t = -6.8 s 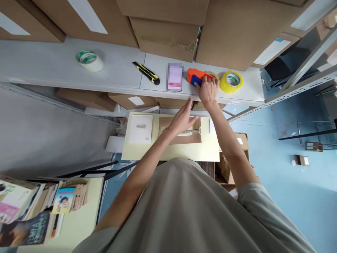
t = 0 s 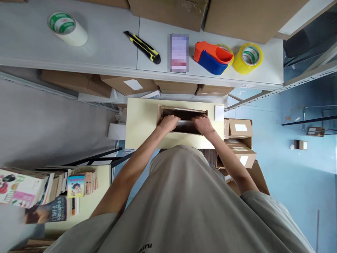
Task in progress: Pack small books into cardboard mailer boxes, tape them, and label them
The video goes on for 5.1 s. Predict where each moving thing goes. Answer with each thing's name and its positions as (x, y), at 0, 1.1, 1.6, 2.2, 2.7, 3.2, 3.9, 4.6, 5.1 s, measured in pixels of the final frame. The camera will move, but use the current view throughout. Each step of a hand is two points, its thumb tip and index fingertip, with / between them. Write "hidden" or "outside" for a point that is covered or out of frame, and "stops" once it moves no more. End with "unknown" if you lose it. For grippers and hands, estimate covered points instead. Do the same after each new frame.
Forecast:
orange and blue tape dispenser: (213, 58) (213, 58) (213, 58) (213, 58) (212, 58) (193, 114) (180, 122) (179, 123) (187, 115)
left hand: (175, 124)/(179, 123) (166, 118)/(167, 112) (166, 118)/(167, 115) (169, 105)/(174, 97) (187, 95)/(192, 92) (184, 125)/(183, 124) (170, 110)/(174, 111) (170, 112)/(170, 116) (152, 113)/(150, 117)
right hand: (196, 122)/(193, 122) (198, 121)/(198, 116) (200, 121)/(200, 117) (206, 99)/(206, 91) (201, 67)/(208, 59) (185, 121)/(187, 118) (179, 130)/(184, 127) (177, 127)/(186, 128) (181, 116)/(202, 123)

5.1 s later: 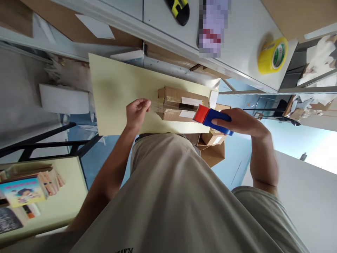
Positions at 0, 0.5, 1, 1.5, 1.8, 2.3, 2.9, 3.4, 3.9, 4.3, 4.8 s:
orange and blue tape dispenser: (213, 119) (195, 113) (190, 113) (185, 115) (191, 116) (206, 110) (201, 111) (220, 112) (223, 106) (225, 100) (251, 51)
cardboard mailer box: (183, 105) (183, 105) (178, 104) (177, 107) (180, 108) (186, 109) (190, 110) (191, 109) (191, 110) (198, 113) (198, 113)
left hand: (150, 98)/(146, 103) (159, 97)/(155, 101) (162, 99)/(161, 98) (176, 115)/(172, 97) (174, 111)/(174, 104) (172, 112)/(171, 103) (189, 117)/(183, 102) (189, 116)/(181, 101) (188, 117)/(180, 102) (212, 120)/(213, 99) (237, 96)/(254, 69)
right hand: (210, 122)/(223, 127) (183, 115)/(205, 120) (175, 114)/(197, 122) (171, 117)/(192, 123) (179, 120)/(198, 118) (197, 114)/(208, 110) (198, 114)/(201, 107) (217, 113)/(223, 113) unknown

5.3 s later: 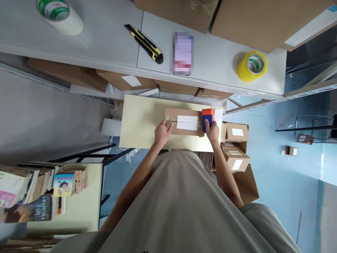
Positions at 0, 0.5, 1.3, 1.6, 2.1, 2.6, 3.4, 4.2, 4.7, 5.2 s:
orange and blue tape dispenser: (208, 119) (200, 117) (184, 139) (190, 151) (198, 158) (190, 153) (188, 132) (191, 134) (181, 144) (194, 140)
cardboard mailer box: (184, 122) (166, 116) (150, 118) (150, 118) (150, 118) (150, 118) (150, 118) (150, 121) (150, 124) (151, 127)
left hand: (171, 123)/(168, 123) (148, 121)/(149, 120) (132, 142)/(135, 137) (178, 154)/(177, 146) (192, 166)/(190, 159) (179, 152)/(180, 152) (161, 131)/(162, 133) unknown
right hand: (205, 117)/(208, 124) (199, 117)/(197, 123) (180, 143)/(187, 139) (187, 158)/(192, 148) (197, 165)/(197, 151) (190, 161)/(191, 149) (186, 137)/(192, 129) (188, 139)/(194, 134) (179, 152)/(182, 145) (192, 147)/(194, 140)

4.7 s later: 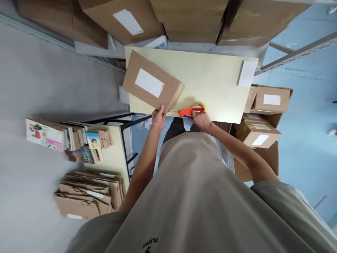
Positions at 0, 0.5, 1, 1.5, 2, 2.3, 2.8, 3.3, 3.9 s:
orange and blue tape dispenser: (192, 110) (208, 107) (193, 66) (178, 93) (188, 100) (193, 103) (183, 89) (200, 92) (202, 70)
cardboard mailer box: (153, 82) (154, 86) (152, 85) (148, 77) (144, 68) (145, 69) (144, 69) (158, 74) (169, 73)
right hand: (189, 119)/(193, 112) (205, 115)/(209, 107) (191, 76)/(193, 65) (177, 100)/(177, 93) unknown

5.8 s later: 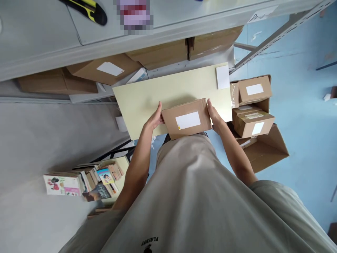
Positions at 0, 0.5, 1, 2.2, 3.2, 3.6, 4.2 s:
cardboard mailer box: hidden (192, 101) (191, 107) (193, 112) (190, 97) (187, 97) (187, 97)
white shipping label: (223, 77) (223, 77) (223, 77) (223, 77) (223, 77) (223, 77) (224, 58)

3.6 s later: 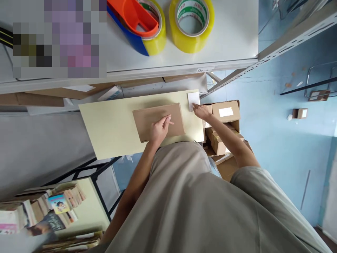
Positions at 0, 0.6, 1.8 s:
white shipping label: (193, 100) (194, 89) (200, 83)
left hand: (170, 117)/(171, 116) (200, 107)/(197, 102) (199, 110)/(193, 97)
right hand: (196, 111)/(193, 111) (195, 84)/(194, 85) (206, 75)/(206, 79)

